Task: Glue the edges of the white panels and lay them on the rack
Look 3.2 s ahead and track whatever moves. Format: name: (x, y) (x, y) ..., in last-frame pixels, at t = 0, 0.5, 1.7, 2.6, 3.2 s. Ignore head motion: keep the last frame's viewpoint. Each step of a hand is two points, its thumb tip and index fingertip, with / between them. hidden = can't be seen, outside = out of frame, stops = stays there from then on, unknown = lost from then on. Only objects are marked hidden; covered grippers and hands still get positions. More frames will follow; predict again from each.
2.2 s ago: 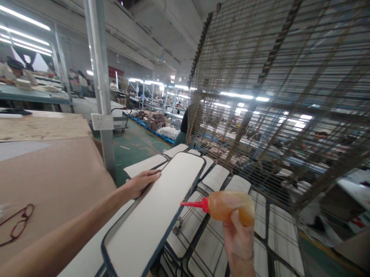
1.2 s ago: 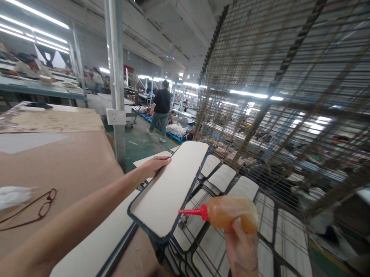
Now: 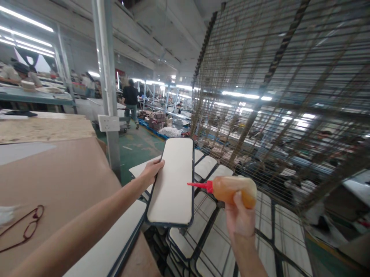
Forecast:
glue squeeze bottle with red nozzle: (231, 190) (237, 193) (308, 265) outside (350, 265)
white panel with dark edging: (174, 180) (188, 198) (252, 234) (281, 251) (262, 226)
left hand: (170, 161)/(167, 162) (190, 178)/(191, 171) (257, 224)/(260, 205) (280, 237)/(284, 217) (263, 212)/(262, 198)
right hand: (237, 189)/(239, 185) (242, 196)/(251, 189) outside/(331, 257) outside (368, 268)/outside

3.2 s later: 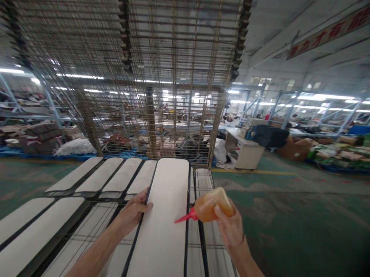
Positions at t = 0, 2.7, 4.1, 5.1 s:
glue squeeze bottle with red nozzle: (211, 205) hidden (85, 234) (85, 240)
white panel with dark edging: (165, 215) (183, 184) stops
left hand: (155, 206)/(160, 187) outside/(69, 272) unknown

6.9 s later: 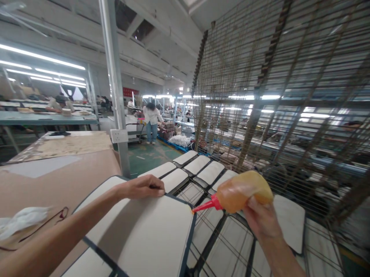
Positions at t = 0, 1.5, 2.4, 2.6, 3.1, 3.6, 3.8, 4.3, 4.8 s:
glue squeeze bottle with red nozzle: (241, 192) (234, 193) (233, 197) (234, 195) (234, 203) (235, 209) (236, 209) (238, 205) (235, 197)
white panel with dark edging: (139, 229) (132, 229) (128, 231) (129, 230) (131, 227) (129, 222) (128, 220) (136, 224) (151, 223)
left hand: (166, 194)/(154, 198) (160, 191)/(149, 196) (157, 190)/(148, 195) (158, 189)/(147, 194) (156, 187)/(146, 193) (151, 186)/(144, 192) (149, 184)/(142, 191) (149, 186)/(145, 190) (152, 191)/(150, 198)
right hand: (248, 195)/(251, 182) (242, 194)/(242, 185) (240, 198)/(240, 184) (240, 196)/(239, 183) (242, 207)/(240, 186) (242, 212)/(243, 189) (241, 214)/(244, 192) (242, 208)/(253, 193) (240, 198)/(248, 189)

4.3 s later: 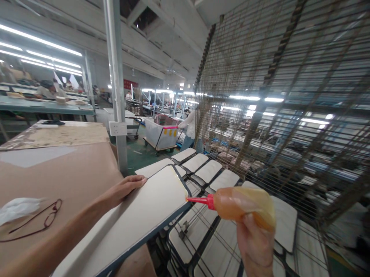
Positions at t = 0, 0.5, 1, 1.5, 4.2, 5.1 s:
glue squeeze bottle with red nozzle: (240, 205) (237, 197) (234, 194) (235, 197) (240, 223) (234, 225)
white panel with dark edging: (134, 220) (150, 219) (155, 218) (160, 217) (166, 189) (171, 180)
left hand: (149, 182)/(144, 186) (152, 187)/(149, 194) (156, 187)/(153, 193) (165, 185)/(161, 190) (159, 166)/(161, 166) (156, 168)/(158, 167)
right hand: (245, 209)/(256, 194) (242, 199)/(250, 190) (239, 195)/(245, 186) (242, 198)/(244, 188) (246, 225)/(250, 209) (237, 230)/(253, 222)

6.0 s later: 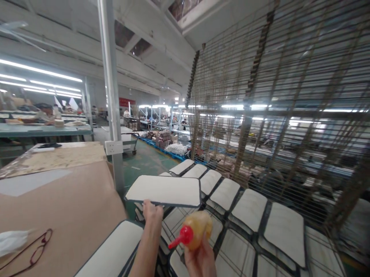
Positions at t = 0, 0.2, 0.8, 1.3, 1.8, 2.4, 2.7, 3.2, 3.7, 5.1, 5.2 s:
glue squeeze bottle with red nozzle: (195, 230) (198, 219) (202, 220) (220, 230) (244, 192) (242, 195) (243, 192) (244, 200) (245, 208) (250, 209) (250, 209)
white panel with dark edging: (175, 198) (176, 198) (172, 207) (155, 213) (144, 220) (144, 226) (145, 227) (145, 226) (142, 223) (150, 227) (153, 225)
right hand: (205, 230)/(199, 224) (207, 218)/(201, 213) (212, 218)/(204, 213) (231, 224)/(221, 220) (250, 192)/(250, 181) (249, 196)/(248, 188) (250, 193)/(250, 184) (250, 203)/(251, 192) (251, 211)/(249, 189) (254, 210)/(263, 200) (254, 209)/(263, 199)

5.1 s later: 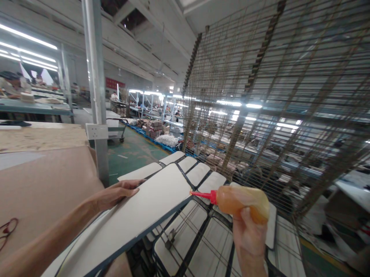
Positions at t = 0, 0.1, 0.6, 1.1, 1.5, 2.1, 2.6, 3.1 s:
glue squeeze bottle with red nozzle: (239, 202) (240, 203) (234, 199) (230, 199) (227, 200) (221, 204) (220, 209) (219, 216)
white panel with dark edging: (136, 218) (139, 216) (145, 218) (149, 219) (149, 220) (149, 222) (150, 222) (153, 215)
left hand: (140, 192)/(151, 183) (142, 192)/(152, 184) (146, 196)/(154, 186) (148, 198)/(156, 187) (149, 196)/(155, 186) (149, 194)/(154, 183) (152, 189)/(156, 182) (153, 186)/(158, 181)
right hand: (244, 203)/(252, 194) (244, 203)/(252, 193) (240, 198)/(244, 190) (235, 197)/(239, 189) (232, 199)/(234, 191) (226, 203)/(229, 193) (226, 210)/(227, 197) (226, 216)/(227, 206)

